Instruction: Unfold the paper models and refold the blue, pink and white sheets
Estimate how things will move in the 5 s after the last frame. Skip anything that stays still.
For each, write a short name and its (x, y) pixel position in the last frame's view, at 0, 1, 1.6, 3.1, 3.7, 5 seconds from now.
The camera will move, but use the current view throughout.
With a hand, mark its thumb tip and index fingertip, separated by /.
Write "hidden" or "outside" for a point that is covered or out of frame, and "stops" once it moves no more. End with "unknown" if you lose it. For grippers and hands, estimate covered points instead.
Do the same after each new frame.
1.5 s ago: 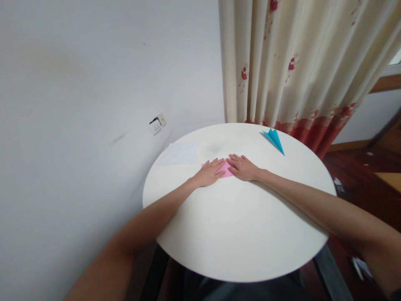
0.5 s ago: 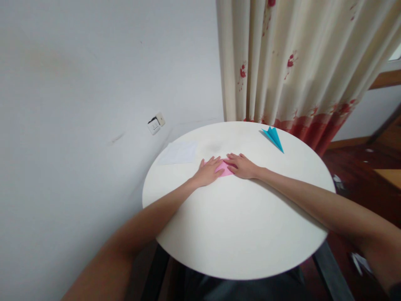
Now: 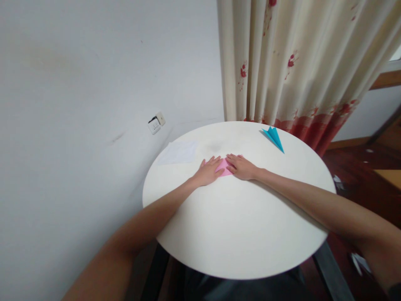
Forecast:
right hand: (227, 167)/(224, 160) (224, 169)/(220, 160) (229, 166)/(223, 159) (233, 160)/(234, 161) (233, 159)/(235, 157) (232, 159)/(227, 154)

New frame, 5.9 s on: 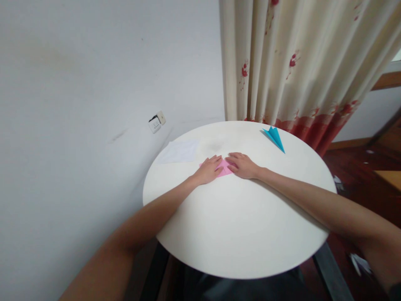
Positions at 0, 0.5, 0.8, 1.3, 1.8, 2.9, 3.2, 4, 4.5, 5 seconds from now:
left hand: (223, 168)/(225, 159) (229, 175)/(232, 164) (229, 173)/(231, 164) (228, 175)/(231, 164) (229, 175)/(232, 164) (229, 175)/(232, 164) (229, 175)/(232, 164) (229, 175)/(231, 162) stops
right hand: (229, 166)/(226, 159) (231, 163)/(228, 157) (235, 164)/(230, 156) (236, 161)/(231, 157) (236, 160)/(232, 157) (232, 163)/(230, 157) (236, 161)/(229, 157) (233, 162)/(230, 159) (232, 164)/(229, 157) (230, 167)/(226, 158)

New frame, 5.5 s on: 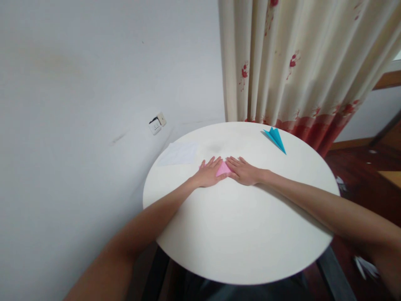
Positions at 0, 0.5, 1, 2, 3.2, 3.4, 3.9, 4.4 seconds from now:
left hand: (228, 174)/(224, 159) (228, 175)/(228, 162) (228, 175)/(229, 163) (229, 175)/(234, 167) (225, 171)/(226, 161) (225, 171)/(226, 162) (224, 171)/(226, 162) (227, 173)/(230, 163)
right hand: (226, 174)/(224, 162) (229, 168)/(226, 160) (237, 162)/(233, 157) (234, 165)/(228, 159) (233, 168)/(228, 160) (238, 168)/(231, 160) (244, 166)/(238, 158) (228, 167)/(226, 164)

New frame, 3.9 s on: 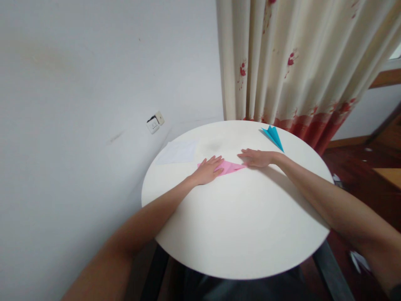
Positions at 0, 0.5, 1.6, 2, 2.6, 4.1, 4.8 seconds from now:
pink paper sheet: (227, 168) (227, 169) (221, 171) (220, 176) (220, 170) (226, 160) (224, 162)
left hand: (223, 169)/(225, 160) (226, 170)/(229, 161) (220, 166)/(217, 160) (218, 164)/(216, 165) (216, 155)/(217, 157) (224, 160)/(223, 166) (223, 162)/(224, 165)
right hand: (243, 164)/(237, 156) (227, 165)/(225, 162) (227, 166)/(225, 162) (228, 166)/(225, 161) (229, 160)/(230, 165) (232, 152)/(234, 158) (231, 154)/(232, 160)

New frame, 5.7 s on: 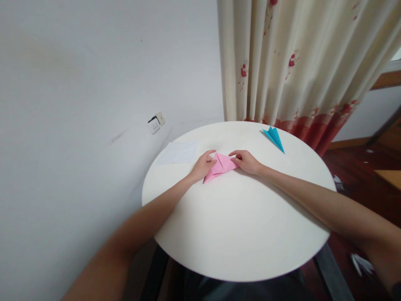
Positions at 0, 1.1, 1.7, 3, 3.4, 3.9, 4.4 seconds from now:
left hand: (219, 161)/(218, 152) (221, 166)/(223, 159) (218, 164)/(219, 157) (218, 165)/(219, 167) (219, 165)/(222, 161) (222, 168)/(224, 158) unknown
right hand: (231, 159)/(228, 158) (223, 173)/(219, 163) (222, 178)/(217, 164) (223, 172)/(222, 161) (223, 173)/(221, 162) (222, 173)/(219, 160) (225, 166)/(227, 157)

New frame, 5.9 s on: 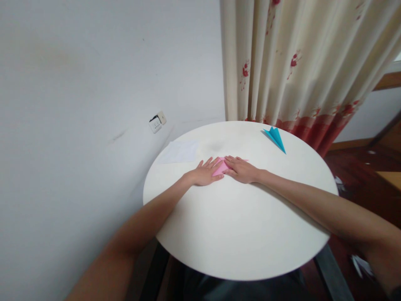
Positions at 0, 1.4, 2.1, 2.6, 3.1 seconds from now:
left hand: (224, 176)/(223, 161) (225, 169)/(226, 160) (224, 167)/(224, 162) (224, 166)/(224, 163) (215, 156)/(215, 162)
right hand: (224, 172)/(222, 160) (226, 170)/(221, 166) (224, 171)/(220, 168) (226, 158)/(228, 146) (230, 152)/(225, 153)

